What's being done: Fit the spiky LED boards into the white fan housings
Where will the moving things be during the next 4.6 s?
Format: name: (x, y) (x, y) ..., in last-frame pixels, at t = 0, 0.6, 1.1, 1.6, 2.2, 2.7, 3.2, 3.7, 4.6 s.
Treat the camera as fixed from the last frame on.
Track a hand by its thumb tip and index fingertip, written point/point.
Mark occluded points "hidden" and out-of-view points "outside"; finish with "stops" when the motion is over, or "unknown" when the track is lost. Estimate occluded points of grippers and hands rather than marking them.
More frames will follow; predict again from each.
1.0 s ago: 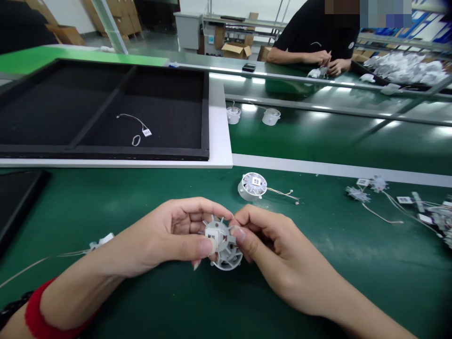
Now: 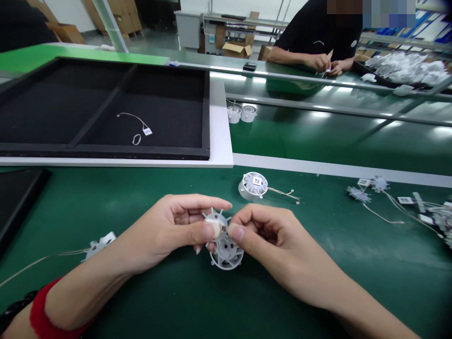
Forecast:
spiky LED board with QR label: (216, 225) (233, 220) (229, 249) (228, 250) (227, 250) (227, 250) (228, 250) (229, 239) (232, 216)
white fan housing: (227, 253) (227, 253) (227, 253) (227, 250) (227, 250) (227, 251) (228, 251) (230, 240) (232, 219)
white fan housing with LED board: (254, 186) (254, 186) (254, 186) (254, 186) (254, 186) (254, 186) (254, 186) (256, 186) (245, 191)
left hand: (226, 228)/(232, 207) (226, 249)/(226, 190) (228, 281)/(237, 228) (225, 262)/(238, 242) (218, 261)/(239, 241) (225, 268)/(238, 240) (228, 262)/(236, 243) (222, 253)/(237, 218) (210, 212)/(221, 192)
right hand: (216, 235)/(230, 248) (237, 220)/(252, 236) (232, 243)/(252, 258) (235, 244)/(255, 261) (239, 246)/(249, 260) (244, 244)/(252, 263) (246, 244)/(254, 261) (268, 188)/(265, 190) (224, 239)/(224, 192)

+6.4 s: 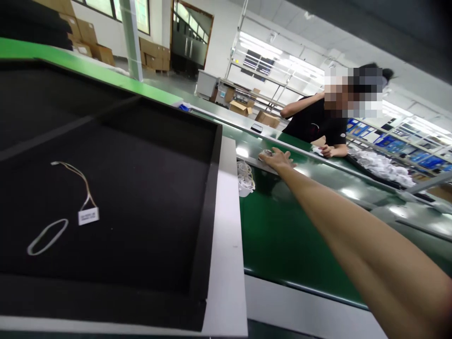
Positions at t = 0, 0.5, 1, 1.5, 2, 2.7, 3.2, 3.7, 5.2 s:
white fan housing: (265, 157) (284, 163) (284, 163) (284, 163) hidden hidden hidden hidden hidden
white fan housing with yellow wire: (244, 186) (244, 195) (246, 215) outside hidden hidden hidden hidden hidden
white fan housing with yellow wire: (243, 170) (243, 183) (247, 206) outside hidden hidden hidden hidden hidden
right hand: (260, 150)/(263, 146) (239, 193)/(233, 176) (240, 225)/(239, 206) unknown

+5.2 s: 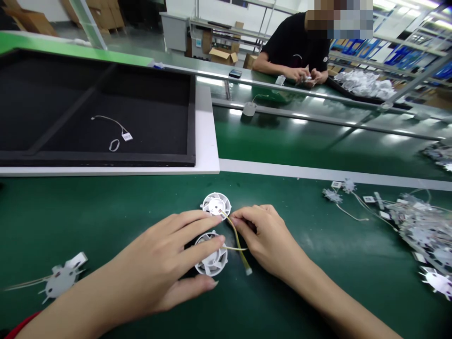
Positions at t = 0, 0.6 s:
right hand: (232, 216)/(229, 230) (234, 237)/(228, 249)

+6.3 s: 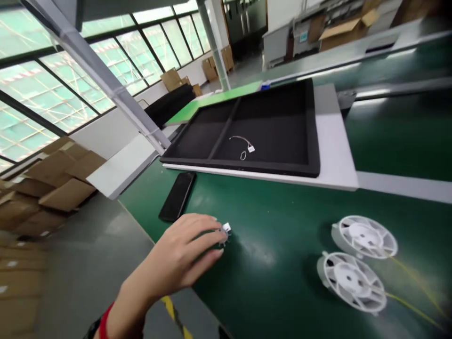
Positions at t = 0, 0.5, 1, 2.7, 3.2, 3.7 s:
spiky LED board with QR label: (221, 237) (219, 235) (351, 259) hidden hidden (365, 253)
left hand: (215, 248)/(225, 239) (210, 228)/(211, 229) (315, 230)/(316, 241) unknown

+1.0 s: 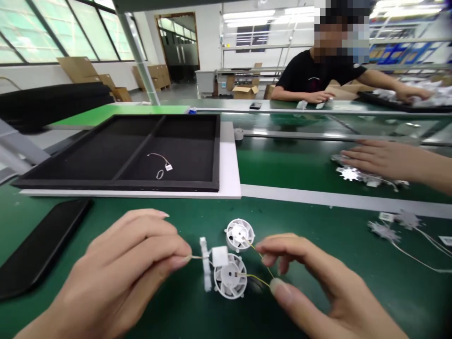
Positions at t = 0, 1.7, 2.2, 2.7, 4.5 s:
spiky LED board with QR label: (206, 264) hidden hidden (227, 251) (250, 281)
spiky LED board with QR label: hidden (295, 168) (288, 201) (278, 232) (278, 232)
right hand: (272, 275)/(261, 252) (298, 182)/(301, 171) (307, 176)/(306, 194) (312, 196)/(307, 213) (225, 318)/(244, 281)

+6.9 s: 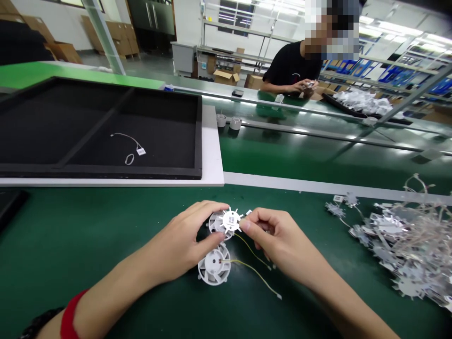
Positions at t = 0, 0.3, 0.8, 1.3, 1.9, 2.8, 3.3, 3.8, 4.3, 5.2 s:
white fan housing with yellow wire: (221, 224) (218, 234) (217, 235) (217, 235) (218, 234) (218, 234) (219, 236) stops
spiky LED board with QR label: (231, 221) (225, 230) (219, 233) (218, 232) (218, 233) (219, 232) (220, 234) stops
left hand: (225, 230)/(230, 209) (220, 244)/(226, 216) (217, 244)/(223, 223) (220, 239)/(225, 217) (220, 241)/(223, 221) (219, 239)/(226, 216) (220, 240)/(227, 221) (222, 240)/(228, 228) (222, 225)/(227, 225) (220, 236)/(223, 237)
right hand: (235, 220)/(247, 238) (231, 228)/(241, 246) (228, 230)/(232, 245) (231, 232)/(235, 248) (232, 232)/(235, 246) (234, 239)/(238, 254) (241, 237)/(237, 248) (241, 239)/(239, 250) (242, 239)/(242, 253) (241, 240)/(239, 248)

